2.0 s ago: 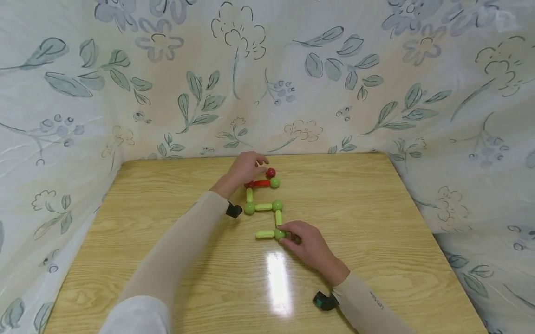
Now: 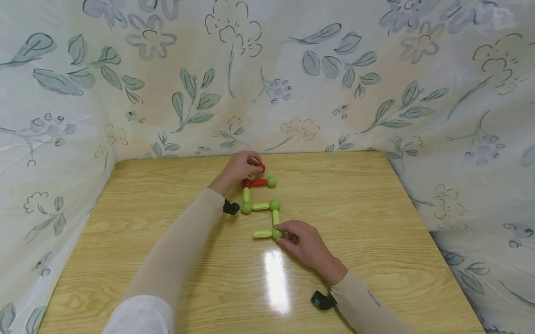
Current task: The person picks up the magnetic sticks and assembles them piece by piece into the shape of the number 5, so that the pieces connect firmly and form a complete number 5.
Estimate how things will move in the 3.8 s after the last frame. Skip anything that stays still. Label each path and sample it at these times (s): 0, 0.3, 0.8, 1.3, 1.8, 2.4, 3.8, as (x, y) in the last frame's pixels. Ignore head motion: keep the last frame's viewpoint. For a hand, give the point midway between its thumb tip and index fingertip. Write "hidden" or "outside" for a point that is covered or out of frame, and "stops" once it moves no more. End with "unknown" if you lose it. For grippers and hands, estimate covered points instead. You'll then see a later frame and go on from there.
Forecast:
red magnetic ball: (262, 168) (255, 168) (244, 177) (237, 198) (235, 218) (244, 232) (246, 235)
left hand: (264, 167) (258, 167) (246, 178) (239, 198) (237, 219) (246, 235) (248, 237)

